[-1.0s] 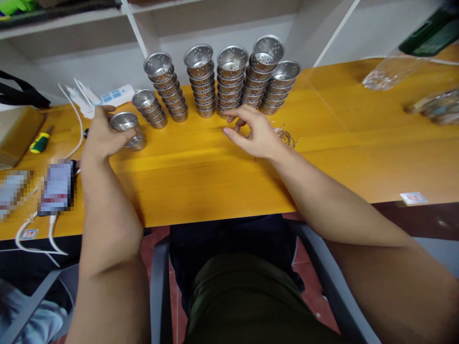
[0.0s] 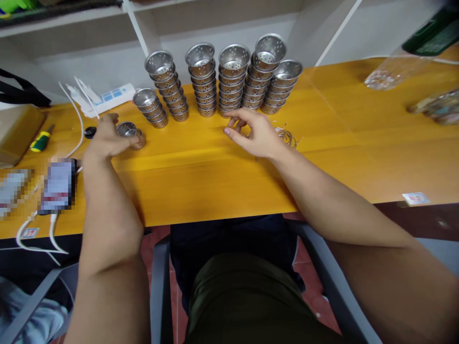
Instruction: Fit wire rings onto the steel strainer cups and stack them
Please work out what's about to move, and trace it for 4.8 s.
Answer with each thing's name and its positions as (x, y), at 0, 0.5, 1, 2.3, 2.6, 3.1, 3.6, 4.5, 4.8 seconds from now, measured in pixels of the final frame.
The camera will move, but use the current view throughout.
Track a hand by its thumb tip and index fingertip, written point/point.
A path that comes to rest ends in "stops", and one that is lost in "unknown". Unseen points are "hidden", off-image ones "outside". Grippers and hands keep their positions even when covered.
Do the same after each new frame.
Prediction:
perforated steel strainer cup: (146, 99) (146, 99) (146, 102) (214, 127) (217, 130) (214, 127) (203, 130) (216, 135) (217, 135)
thin wire ring: hidden hidden hidden hidden (245, 135) (245, 138) (248, 107) (231, 122) (223, 124)
left hand: (138, 139)/(116, 112) (152, 118)/(147, 110) (151, 113)/(145, 112) (221, 146)/(208, 105) (224, 150)/(215, 115) (222, 147)/(210, 112) (221, 144)/(203, 116) (227, 152)/(218, 119) (232, 153)/(219, 120)
right hand: (221, 134)/(219, 119) (221, 134)/(218, 119) (221, 134)/(218, 120) (258, 131)/(252, 130) (251, 131)/(245, 136) (252, 136)/(249, 138) (242, 106)/(243, 106) (214, 125)/(218, 123) (213, 127)/(215, 121)

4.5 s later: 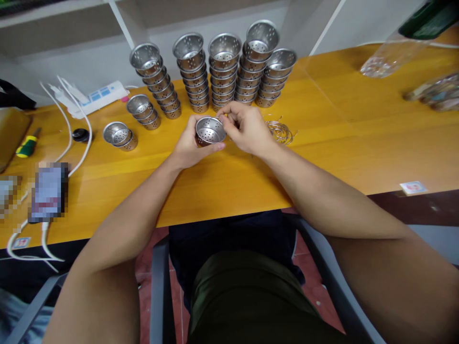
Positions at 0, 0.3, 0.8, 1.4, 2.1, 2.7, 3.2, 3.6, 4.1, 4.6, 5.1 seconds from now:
perforated steel strainer cup: (209, 132) (210, 132) (211, 133) (206, 135) (206, 133) (200, 127) (200, 128) (200, 128) (199, 128) (192, 126) (103, 118)
thin wire ring: (224, 118) (217, 120) (216, 122) (209, 137) (209, 133) (200, 126) (201, 126) (201, 126) (200, 126) hidden hidden
left hand: (222, 150)/(211, 116) (227, 150)/(212, 116) (227, 151)/(214, 120) (220, 153)/(209, 126) (219, 151)/(209, 120) (212, 148)/(200, 111) (212, 148)/(200, 111) (215, 147)/(202, 111) (210, 148)/(198, 112) (205, 145)/(190, 108) (131, 130)/(99, 100)
right hand: (207, 122)/(212, 120) (206, 124)/(208, 117) (206, 126)/(208, 123) (207, 139)/(216, 136) (212, 133)/(211, 131) (212, 140)/(205, 121) (207, 153)/(202, 131) (204, 157)/(200, 134) (209, 148)/(203, 121) (222, 119)/(218, 105) (222, 118)/(219, 107)

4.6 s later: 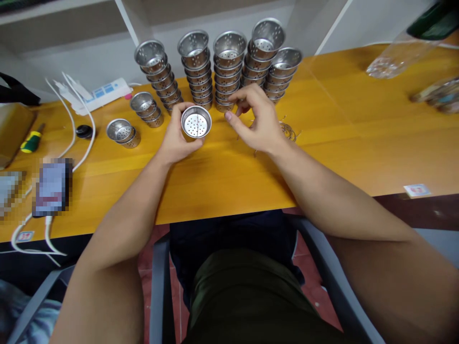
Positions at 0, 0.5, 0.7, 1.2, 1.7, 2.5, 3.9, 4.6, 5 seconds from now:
perforated steel strainer cup: (196, 123) (108, 114) (114, 123) (116, 123) (111, 124) stops
perforated steel strainer cup: (143, 104) (143, 104) (143, 104) (143, 104) (143, 104) (144, 104) (145, 103) (171, 115) (170, 110)
perforated steel strainer cup: hidden hidden hidden hidden hidden (154, 114) (156, 110) (181, 127) (174, 120)
perforated steel strainer cup: (156, 121) (156, 121) (156, 121) (156, 121) (156, 121) (158, 123) (161, 117) (183, 133) (181, 134)
left hand: (208, 143)/(193, 106) (134, 127)/(104, 96) (132, 139)/(109, 115) (130, 140)/(110, 113) unknown
right hand: (225, 117)/(221, 104) (226, 116)/(222, 106) (226, 114)/(222, 105) (223, 117)/(223, 109) (223, 116)/(222, 112) (220, 119)/(221, 114) (220, 117)/(221, 114) (219, 118)/(221, 112) (216, 120)/(218, 113)

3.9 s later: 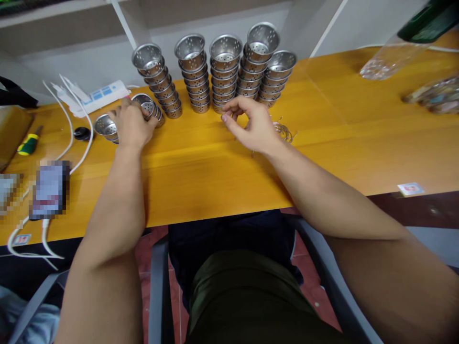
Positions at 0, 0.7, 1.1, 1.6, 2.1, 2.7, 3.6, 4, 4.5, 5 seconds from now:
perforated steel strainer cup: (143, 105) (169, 117) (167, 112) (188, 118) (210, 130) (202, 129) (192, 124) (206, 132) (217, 147) (211, 134)
perforated steel strainer cup: (154, 113) (179, 129) (173, 123) stops
perforated steel strainer cup: (159, 119) (181, 135) (178, 136) stops
thin wire ring: hidden hidden hidden hidden hidden (233, 142) (237, 113) (229, 122) (227, 126) (228, 116)
left hand: (159, 118)/(151, 118) (186, 119)/(168, 104) (188, 113)/(169, 103) (203, 137)/(180, 99) (217, 149)/(203, 114) (216, 146)/(199, 111) (215, 141)/(193, 106) (217, 153)/(207, 115) (223, 167)/(222, 141) (219, 155)/(213, 120)
right hand: (217, 118)/(219, 115) (216, 120)/(219, 114) (213, 122)/(216, 115) (242, 125)/(242, 123) (248, 136)/(245, 136) (241, 144)/(240, 143) (223, 114)/(224, 110) (217, 105)/(218, 103) (208, 110)/(213, 107) (223, 100)/(226, 100)

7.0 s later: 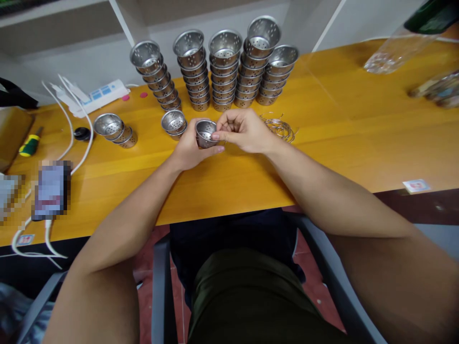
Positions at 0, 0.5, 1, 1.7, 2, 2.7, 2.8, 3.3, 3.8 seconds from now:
perforated steel strainer cup: (207, 134) (205, 131) (202, 125) (199, 123) (159, 105) (157, 118) (155, 120) (156, 124) (154, 126)
perforated steel strainer cup: (173, 121) (173, 121) (173, 121) (173, 121) (173, 121) (212, 127) (213, 127) (215, 127) (209, 126)
perforated steel strainer cup: (176, 136) (176, 136) (176, 136) (176, 136) (176, 136) (211, 140) (211, 140) (213, 140) (206, 141)
thin wire ring: (209, 135) (207, 133) (202, 124) (199, 122) hidden hidden hidden hidden hidden
left hand: (223, 153)/(210, 122) (221, 149)/(206, 117) (217, 143)/(199, 104) (211, 144)/(195, 106) (177, 117)/(153, 95) (173, 122)/(151, 110) (168, 127)/(148, 112) (169, 130)/(146, 109) (215, 153)/(207, 115)
right hand: (211, 145)/(218, 133) (208, 142)/(213, 125) (208, 147)/(206, 130) (207, 150)/(197, 124) (211, 140)/(203, 113) (212, 142)/(216, 135) (212, 142)/(219, 134) (212, 142)/(222, 134) (206, 144)/(218, 136)

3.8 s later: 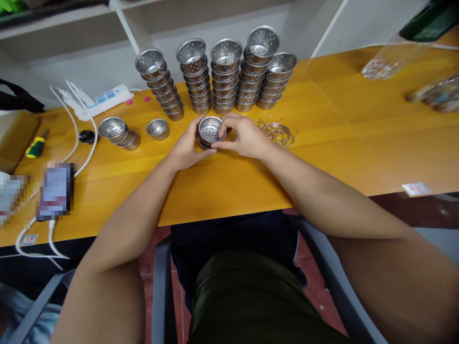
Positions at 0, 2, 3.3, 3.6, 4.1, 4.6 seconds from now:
perforated steel strainer cup: (211, 130) (193, 121) (194, 125) (202, 129) (208, 133) (212, 134)
perforated steel strainer cup: (208, 143) (217, 124) stops
thin wire ring: hidden (258, 122) (226, 115) (216, 119) (211, 121) (210, 130)
left hand: (217, 156)/(208, 118) (206, 133)/(189, 108) (209, 143)/(193, 109) (214, 148)/(201, 116) (223, 154)/(209, 116) (226, 155)/(211, 122)
right hand: (208, 147)/(219, 139) (261, 121)/(263, 123) (215, 122)/(223, 121) (209, 125)/(218, 122) (207, 124)/(216, 124) (206, 128)/(214, 123)

